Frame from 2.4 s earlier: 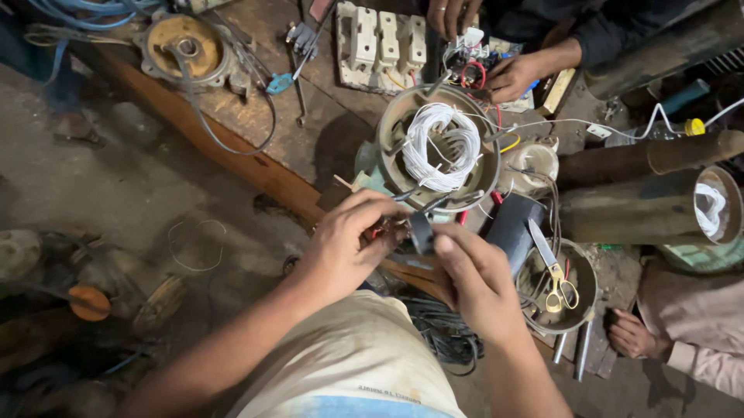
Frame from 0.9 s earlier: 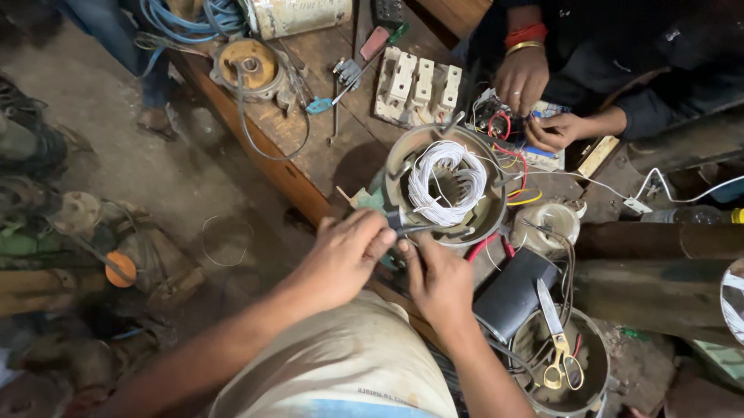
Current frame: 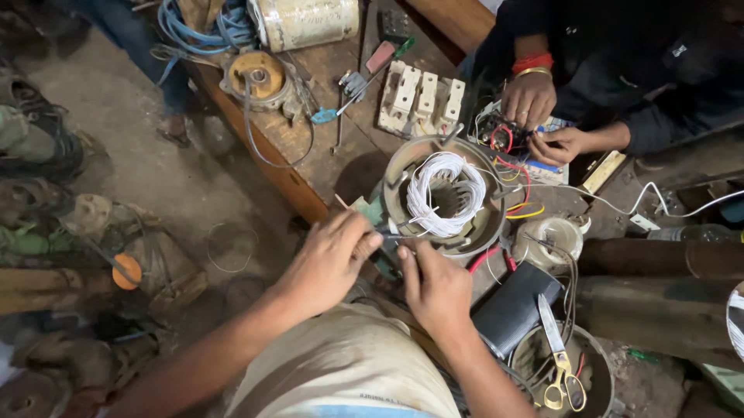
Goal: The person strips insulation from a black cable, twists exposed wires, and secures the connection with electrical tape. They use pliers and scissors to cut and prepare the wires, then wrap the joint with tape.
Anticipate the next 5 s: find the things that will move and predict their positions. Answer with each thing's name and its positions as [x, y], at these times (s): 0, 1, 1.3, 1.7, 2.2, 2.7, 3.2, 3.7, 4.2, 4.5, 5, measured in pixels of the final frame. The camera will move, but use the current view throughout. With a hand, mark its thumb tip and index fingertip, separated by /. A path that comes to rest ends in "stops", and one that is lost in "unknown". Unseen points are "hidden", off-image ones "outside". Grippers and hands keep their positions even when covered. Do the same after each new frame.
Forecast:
roll of black electrical tape: [389, 246] [396, 257] [394, 217] [389, 250] [385, 228] [382, 208] [404, 247] [413, 272] [426, 308] [429, 262] [423, 269]
black cable with spliced wire ends: [387, 236] [380, 229] [362, 234] [376, 230] [367, 234] [363, 230] [396, 235] [399, 247] [390, 232] [393, 230] [376, 244]
left hand: [381, 238]/[368, 235] [377, 228]/[365, 225] [382, 241]/[367, 240] [371, 225]/[361, 224] [375, 222]/[364, 227] [375, 228]/[360, 231] [398, 235]/[383, 231] [398, 240]/[392, 239] [404, 250]/[388, 233] [391, 242]/[383, 229] [368, 258]/[365, 245]
right hand: [404, 252]/[407, 255] [418, 250]/[414, 259] [421, 238]/[403, 225] [404, 249]/[399, 254] [394, 250]/[397, 234] [418, 216]/[398, 217] [396, 254]/[390, 247] [401, 261]/[403, 260] [429, 322]/[419, 303] [454, 246]/[420, 225] [434, 285]/[419, 269]

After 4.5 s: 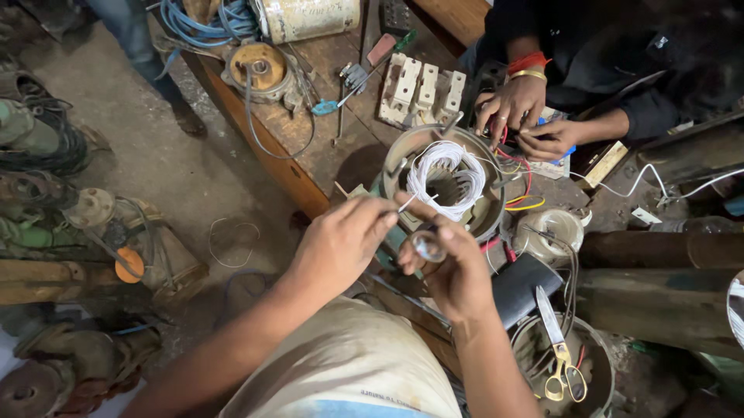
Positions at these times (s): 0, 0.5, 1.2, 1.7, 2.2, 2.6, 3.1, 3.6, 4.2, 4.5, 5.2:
roll of black electrical tape: [428, 246] [422, 254] [398, 266] [393, 240] [377, 207] [404, 254] [387, 222] [384, 200] [407, 225] [382, 203] [393, 209]
black cable with spliced wire ends: [392, 214] [375, 228] [373, 234] [373, 231] [362, 232] [372, 240] [395, 234] [370, 227] [383, 236] [366, 226] [370, 229]
left hand: [390, 225]/[382, 213] [367, 241]/[364, 228] [382, 255]/[372, 241] [372, 241]/[375, 221] [382, 233]/[365, 235] [378, 250]/[370, 234] [387, 234]/[373, 237] [393, 226]/[373, 227] [388, 248]/[382, 230] [390, 217]/[377, 226] [386, 222]/[370, 227]
right hand: [453, 230]/[419, 210] [432, 269]/[418, 254] [396, 280]/[407, 275] [394, 258]/[400, 254] [403, 252]/[416, 224] [418, 267]/[443, 235] [405, 256]/[417, 252] [419, 256]/[430, 244] [418, 257]/[430, 243] [412, 249]/[419, 234] [418, 229]/[410, 219]

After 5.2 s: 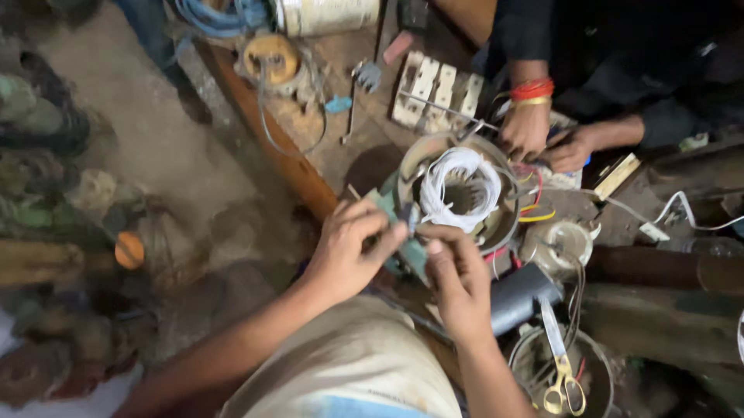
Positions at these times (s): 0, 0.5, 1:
roll of black electrical tape: [408, 219] [414, 249] [401, 225]
right hand: [432, 241]/[424, 229] [443, 239]/[432, 265] [409, 248]/[410, 240]

